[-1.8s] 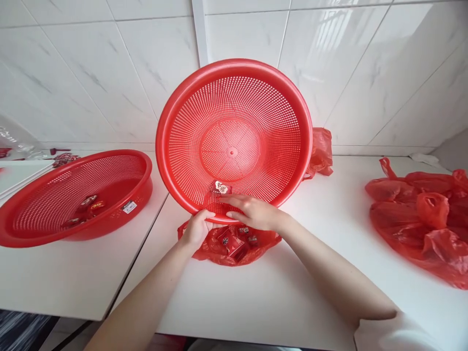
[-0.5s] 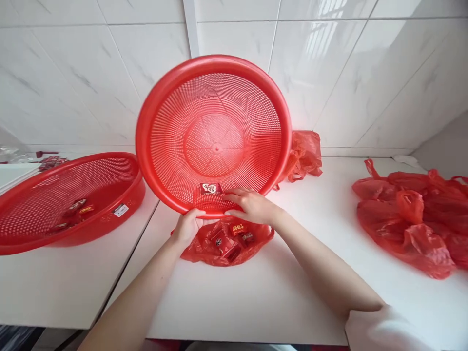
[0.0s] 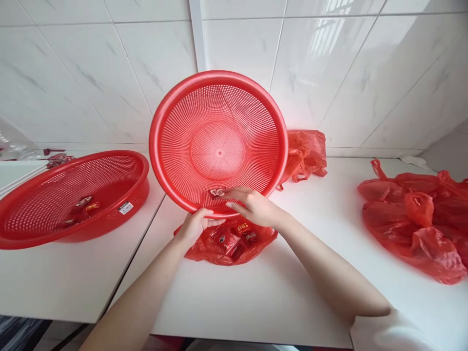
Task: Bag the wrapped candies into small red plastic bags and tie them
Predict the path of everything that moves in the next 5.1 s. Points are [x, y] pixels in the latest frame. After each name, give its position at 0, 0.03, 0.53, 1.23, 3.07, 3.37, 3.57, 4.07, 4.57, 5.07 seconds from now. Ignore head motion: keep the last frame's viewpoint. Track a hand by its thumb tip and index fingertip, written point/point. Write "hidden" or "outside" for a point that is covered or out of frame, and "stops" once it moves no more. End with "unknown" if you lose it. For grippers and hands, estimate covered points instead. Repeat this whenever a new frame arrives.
red plastic colander basket: [218, 144] [223, 145] [200, 138] [215, 123] [61, 214] [56, 207] stops
small red plastic bag: [229, 242] [229, 242] [229, 242] [229, 242] [229, 242] [229, 242] [218, 241] [264, 221] [255, 241] [236, 225]
red and white wrapped candy: [217, 193] [218, 193] [234, 199] [225, 224] [225, 224] [225, 224] [225, 224] hidden hidden hidden
left hand: [215, 211]/[221, 206] [217, 213]/[223, 207] [197, 202]/[199, 200] [176, 200]/[181, 190] unknown
right hand: [229, 207]/[220, 200] [228, 208]/[219, 197] [236, 208]/[228, 204] [256, 178]/[267, 165] [127, 231]/[130, 201] [205, 229]/[198, 212] [263, 228]/[261, 205] [342, 110]/[337, 102] [255, 172]/[234, 151] [295, 149]/[297, 147]

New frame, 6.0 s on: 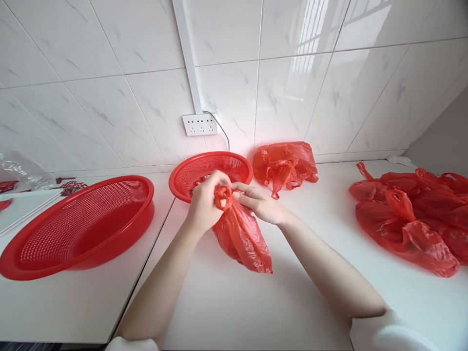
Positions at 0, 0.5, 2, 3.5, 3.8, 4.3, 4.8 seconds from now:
small red plastic bag: [241, 234] [233, 237] [255, 200] [463, 198] [431, 204] stops
small red plastic bag: hidden hidden hidden [289, 172] [289, 172] [274, 196] [236, 212]
left hand: [227, 197]/[233, 192] [235, 197]/[240, 184] [208, 174]/[209, 193] [219, 183]/[219, 189] [221, 188]/[222, 193] [230, 196]/[228, 200] [231, 200]/[234, 197]
right hand: [233, 197]/[223, 193] [238, 209]/[234, 207] [284, 160]/[308, 175] [459, 175]/[455, 171] [370, 159]/[364, 157] [272, 201]/[269, 208] [269, 192]/[262, 186]

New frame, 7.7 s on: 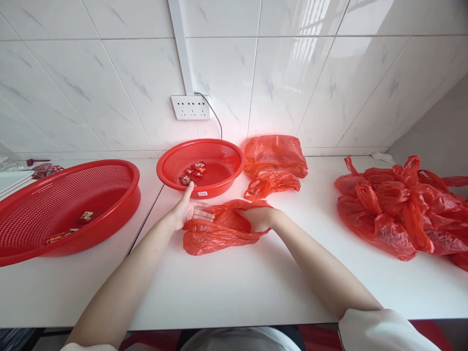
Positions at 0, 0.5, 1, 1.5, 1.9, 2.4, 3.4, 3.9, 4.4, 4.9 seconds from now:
red plastic colander basket: [200, 167] [210, 163] [218, 151] [207, 146] [219, 147] [217, 150] [206, 143] [216, 146] [205, 144] [208, 142]
small red plastic bag: [223, 227] [224, 238] stops
red wrapped candy: hidden [220, 189] [229, 197] [228, 201] [231, 231] [231, 231] [231, 231] hidden hidden hidden
red and white wrapped candy: hidden hidden hidden hidden hidden [226, 194] [230, 207] [233, 226] stops
red wrapped candy: hidden hidden hidden hidden hidden hidden hidden hidden [228, 193] [236, 211]
left hand: [198, 186]/[210, 207] [205, 205]/[209, 201] [209, 209]/[213, 202] [204, 206]/[206, 199] [208, 209]/[209, 200] [209, 209]/[213, 201] [202, 206]/[206, 197] [206, 208]/[209, 200] [200, 205]/[203, 196] [201, 205]/[204, 198]
right hand: [255, 230]/[235, 212] [256, 231]/[238, 227] [227, 195]/[223, 194] [229, 205]/[220, 200] [229, 197]/[226, 199] [224, 214]/[215, 194] [226, 200]/[222, 200] [225, 209]/[225, 193] [225, 208]/[221, 195] [230, 200]/[231, 206]

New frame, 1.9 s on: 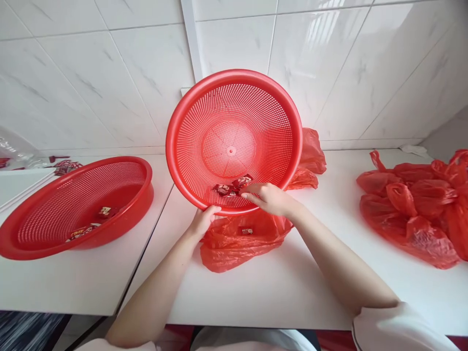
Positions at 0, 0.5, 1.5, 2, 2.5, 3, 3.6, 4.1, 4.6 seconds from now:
red plastic colander basket: [234, 142] [232, 146] [221, 139] [232, 142] [220, 140] [223, 138] [238, 141] [238, 141] [228, 139]
red and white wrapped candy: hidden [239, 192] [245, 206] [249, 226] [249, 226] [249, 226] [249, 226] hidden hidden
red wrapped candy: hidden hidden hidden hidden [242, 191] [252, 211] [259, 232] stops
red and white wrapped candy: [222, 189] [222, 189] [222, 189] [222, 189] [222, 189] [222, 189] [236, 196] [245, 222] [245, 222]
right hand: [244, 196]/[240, 197] [239, 213]/[229, 192] [242, 200]/[237, 199] [238, 207]/[237, 190] [240, 207]/[234, 193] [246, 199]/[246, 205] [238, 199]/[231, 194] [241, 198]/[235, 193] [241, 200]/[234, 200]

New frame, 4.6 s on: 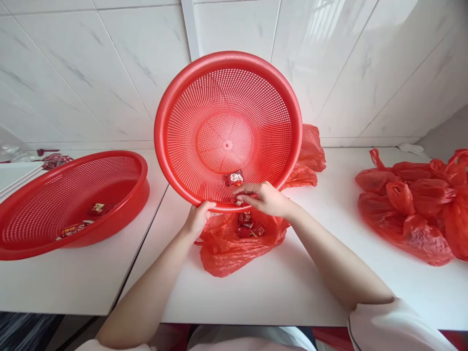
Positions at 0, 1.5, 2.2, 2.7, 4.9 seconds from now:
red plastic colander basket: [228, 133] [200, 130] [193, 130] [191, 132] [77, 209]
left hand: [216, 202]/[220, 194] [193, 192]/[196, 187] [190, 191]/[194, 186] [188, 191]/[194, 186] unknown
right hand: [241, 197]/[233, 198] [253, 186]/[246, 165] [255, 210]/[253, 206] [250, 203]/[236, 195] [133, 212]/[137, 193]

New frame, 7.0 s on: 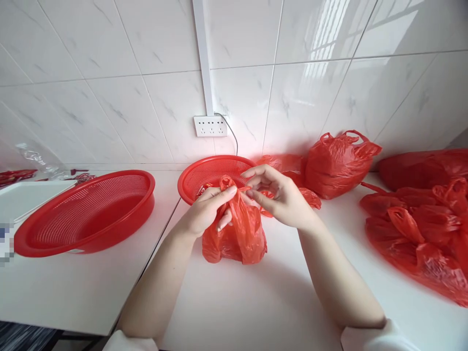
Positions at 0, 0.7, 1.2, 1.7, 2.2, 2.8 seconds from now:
small red plastic bag: [235, 229] [234, 233] [235, 226] [229, 214] [252, 208] [255, 236]
left hand: [235, 186]/[248, 206] [232, 212]/[234, 225] [222, 180]/[237, 196] [204, 163]/[224, 171] [188, 177]/[199, 179] [227, 209]/[230, 197]
right hand: [252, 193]/[246, 179] [258, 194]/[248, 184] [242, 195]/[233, 192] [260, 171]/[259, 188] [351, 145]/[325, 181] [243, 225]/[246, 201]

